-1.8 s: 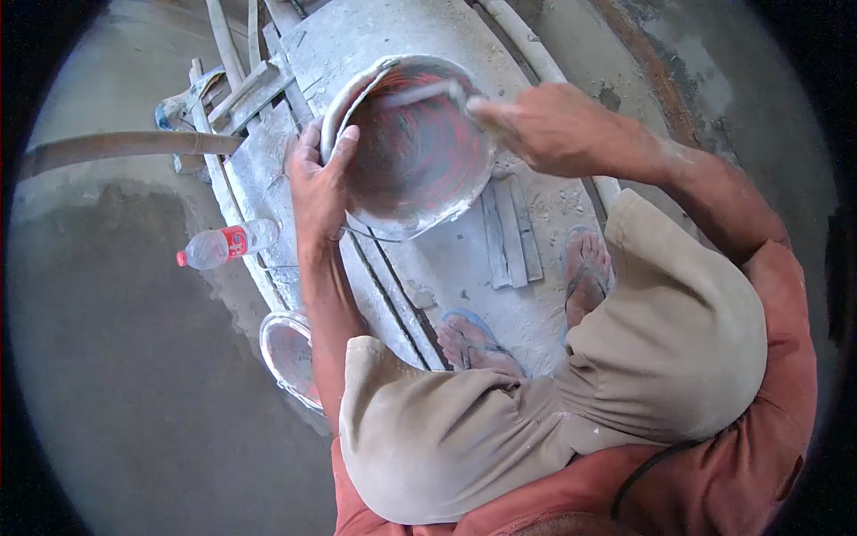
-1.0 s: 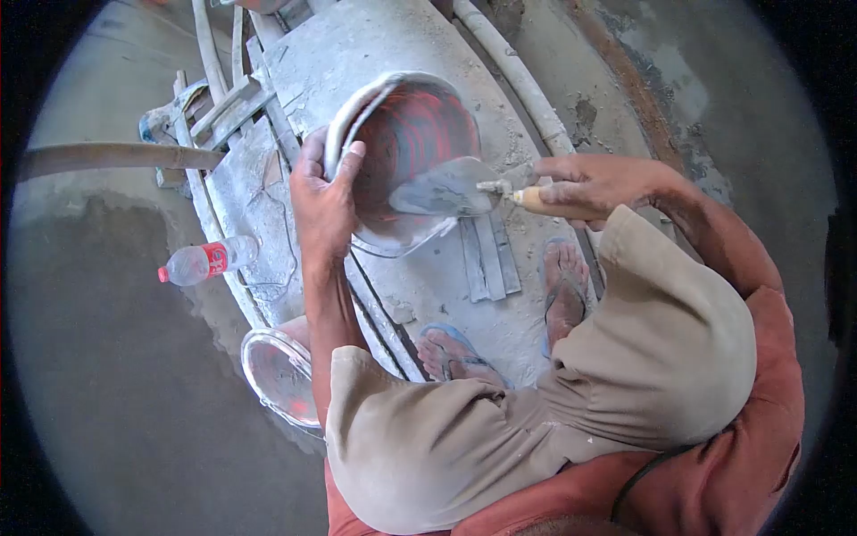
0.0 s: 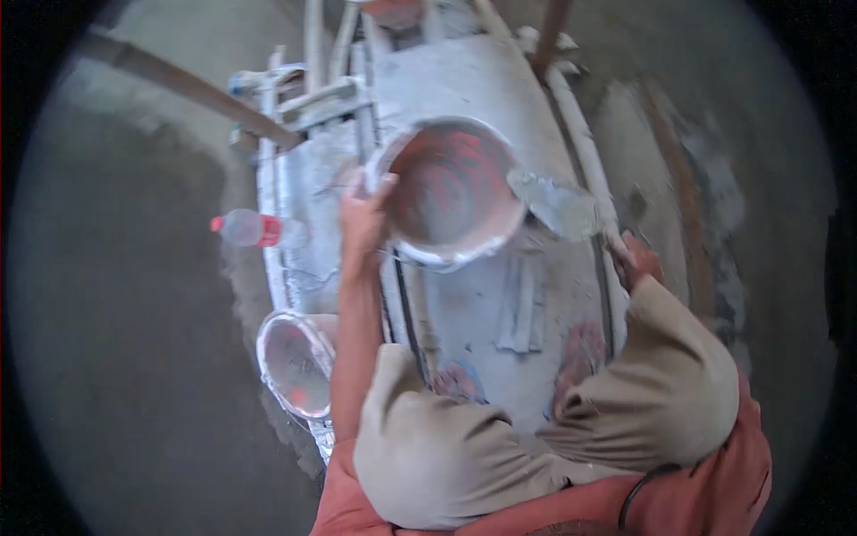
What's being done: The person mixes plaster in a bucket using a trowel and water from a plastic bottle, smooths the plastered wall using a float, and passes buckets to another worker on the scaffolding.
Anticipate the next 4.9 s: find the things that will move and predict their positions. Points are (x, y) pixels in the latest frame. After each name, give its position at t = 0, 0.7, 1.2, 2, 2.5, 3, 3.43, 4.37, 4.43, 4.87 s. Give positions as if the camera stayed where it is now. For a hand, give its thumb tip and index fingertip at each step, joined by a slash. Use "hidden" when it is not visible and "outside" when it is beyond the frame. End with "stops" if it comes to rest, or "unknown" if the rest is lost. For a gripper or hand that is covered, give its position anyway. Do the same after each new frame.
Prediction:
plaster-coated bucket: (446, 192) (445, 171) (267, 304) (303, 364) (306, 364) (283, 347) (277, 330) (291, 321) (294, 316) (282, 330)
pointed trowel with wooden handle: (569, 214) (630, 139) (605, 149) (577, 161) (560, 172) (580, 161) (502, 172) (563, 183) (560, 176) (568, 171)
left hand: (397, 175)/(389, 163) (377, 202)/(373, 188) (249, 380)/(244, 366) (293, 407)/(291, 433) (287, 392)/(294, 397) (284, 385)/(294, 383) (277, 364)/(290, 363) (353, 317)/(335, 322) (362, 304)/(345, 307) (311, 341)/(314, 351)
right hand: (621, 260)/(616, 237) (629, 213)/(636, 186) (610, 228)/(612, 237) (572, 228)/(580, 235) (557, 240)/(563, 243) (570, 230)/(580, 226) (529, 210)/(541, 190) (555, 247)/(570, 235) (555, 244)/(568, 234) (557, 236)/(569, 230)

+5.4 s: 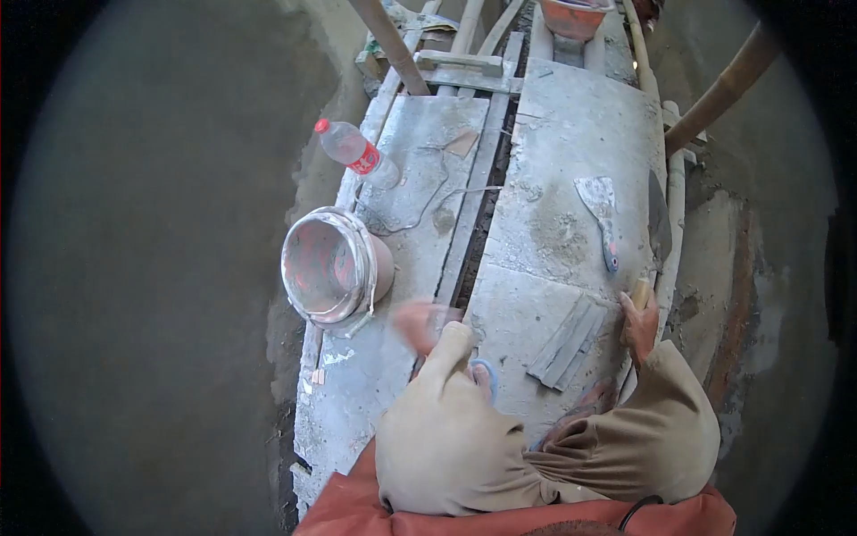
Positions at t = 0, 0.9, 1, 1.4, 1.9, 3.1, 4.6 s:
pointed trowel with wooden handle: (656, 239) (675, 238) (646, 217) (488, 191) (547, 109) (520, 159) (415, 126)
rectangular plastering float: (568, 343) (519, 232) (515, 220) (512, 257) (445, 173) (428, 175) (424, 231)
left hand: (451, 329)/(446, 322) (501, 235)/(518, 234) (495, 223)/(511, 220) (502, 204)/(521, 202) (424, 174)/(429, 180) (416, 171)/(406, 180) (423, 236)/(412, 238)
right hand: (622, 295)/(630, 292) (634, 314)/(645, 301) (622, 304)/(640, 284) (564, 267)/(579, 232) (595, 224)/(598, 207) (599, 175)/(591, 141) (450, 191)/(452, 191)

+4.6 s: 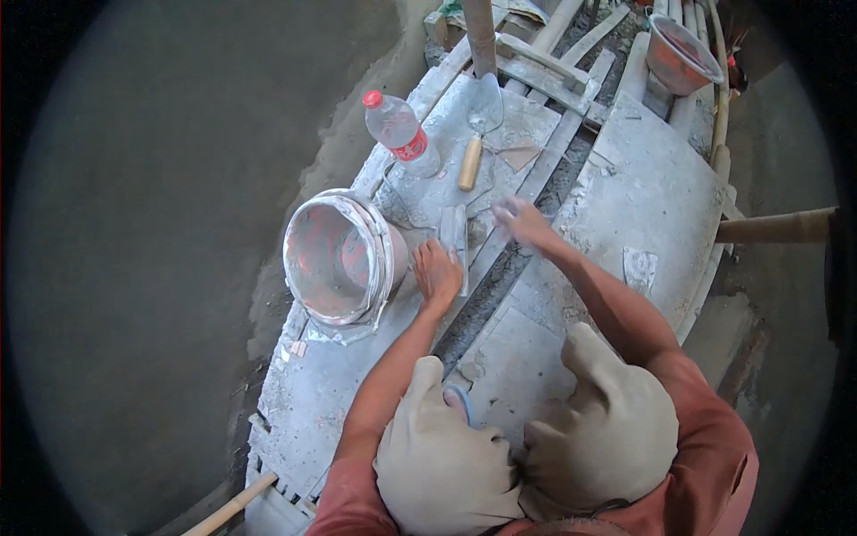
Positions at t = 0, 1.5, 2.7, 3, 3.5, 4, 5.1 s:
rectangular plastering float: (454, 245) (436, 221) stops
clear plastic bottle with red label: (402, 134) hidden (580, 318) (719, 289) hidden hidden hidden
right hand: (496, 213)/(497, 211) (590, 301)/outside unknown

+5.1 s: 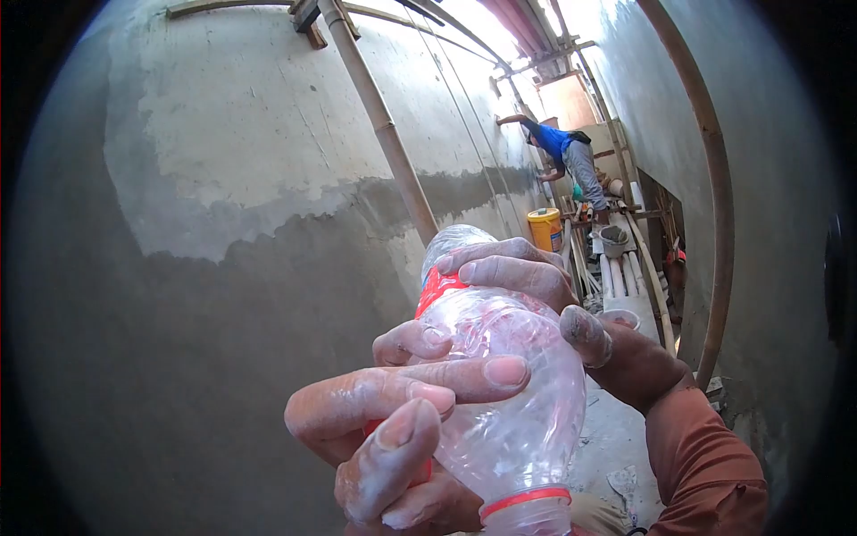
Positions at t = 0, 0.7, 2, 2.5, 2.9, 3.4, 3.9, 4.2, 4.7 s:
clear plastic bottle with red label: (498, 375) (482, 379) (457, 459) (454, 475) (463, 444) (462, 449) (451, 467) (455, 467) (459, 462)
red bottle cap: (399, 452) (435, 333) (437, 428) (450, 418) (459, 411) (444, 430) (435, 447) (440, 448) (445, 445)
left hand: outside/(273, 370) (384, 373)/(387, 291) (394, 456)/(413, 444) (396, 465)/(409, 473) (452, 418)/(464, 412) (451, 425)/(443, 424) (440, 445)/(428, 446) (446, 447)/(434, 446) (453, 445)/(442, 446)
right hand: (455, 347)/(524, 315) (461, 420)/(498, 322) (458, 503)/(455, 431) (454, 509)/(445, 447) (467, 477)/(474, 421) (639, 483)/(644, 472) (644, 509)/(647, 502) (642, 498)/(644, 490) (626, 502)/(626, 493)

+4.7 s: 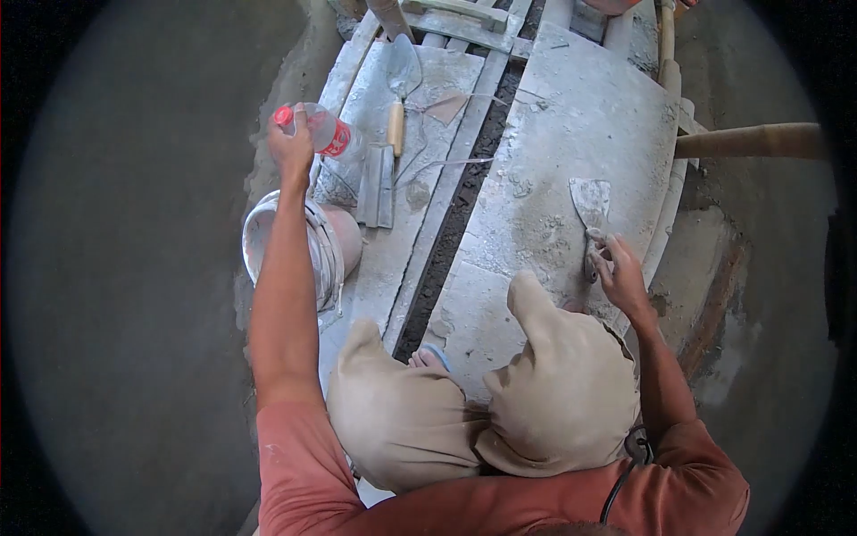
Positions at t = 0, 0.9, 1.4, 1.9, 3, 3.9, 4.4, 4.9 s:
rectangular plastering float: (376, 186) (375, 174) (354, 188) (405, 169) hidden hidden (801, 415) (781, 296)
putty knife with gray handle: (591, 221) (592, 207) (398, 87) hidden hidden hidden hidden hidden
left hand: (302, 106)/(288, 108) (378, 193)/(363, 187) (332, 207)/(347, 191) (378, 180)/(399, 166) unknown
right hand: (599, 258)/(602, 242) (590, 259)/(606, 252) (411, 121)/(423, 108) (399, 174)/(409, 136) unknown

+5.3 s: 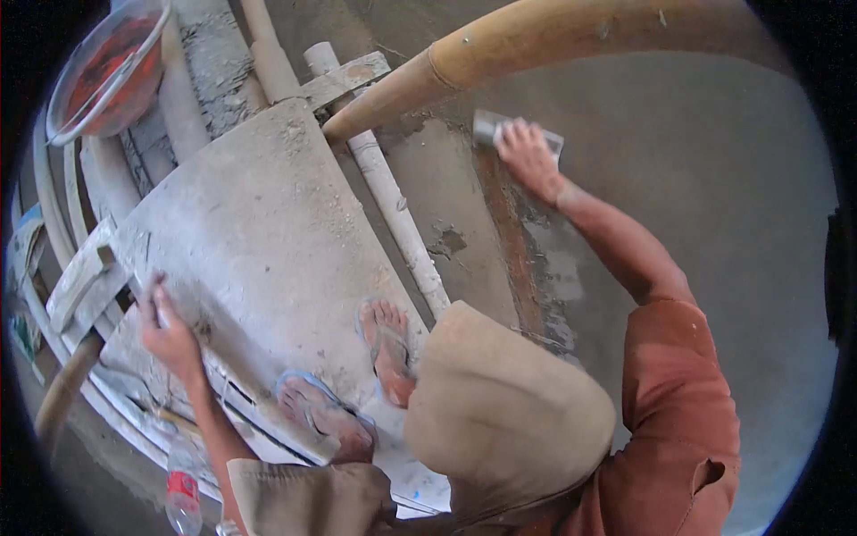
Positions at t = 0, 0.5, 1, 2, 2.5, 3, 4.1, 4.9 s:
rectangular plastering float: (517, 135) (552, 102) (559, 136) (652, 63) (629, 11) hidden outside (569, 68)
left hand: (153, 291)/(150, 278) (210, 284)/(191, 263) (210, 281)/(192, 261) (207, 282)/(190, 264) stops
right hand: (516, 153)/(509, 136) (552, 123)/(545, 96) (557, 154)/(552, 127) (612, 58)/(607, 39) (609, 42)/(605, 24) (533, 86)/(516, 64) (521, 4)/outside (520, 71)/(516, 58)

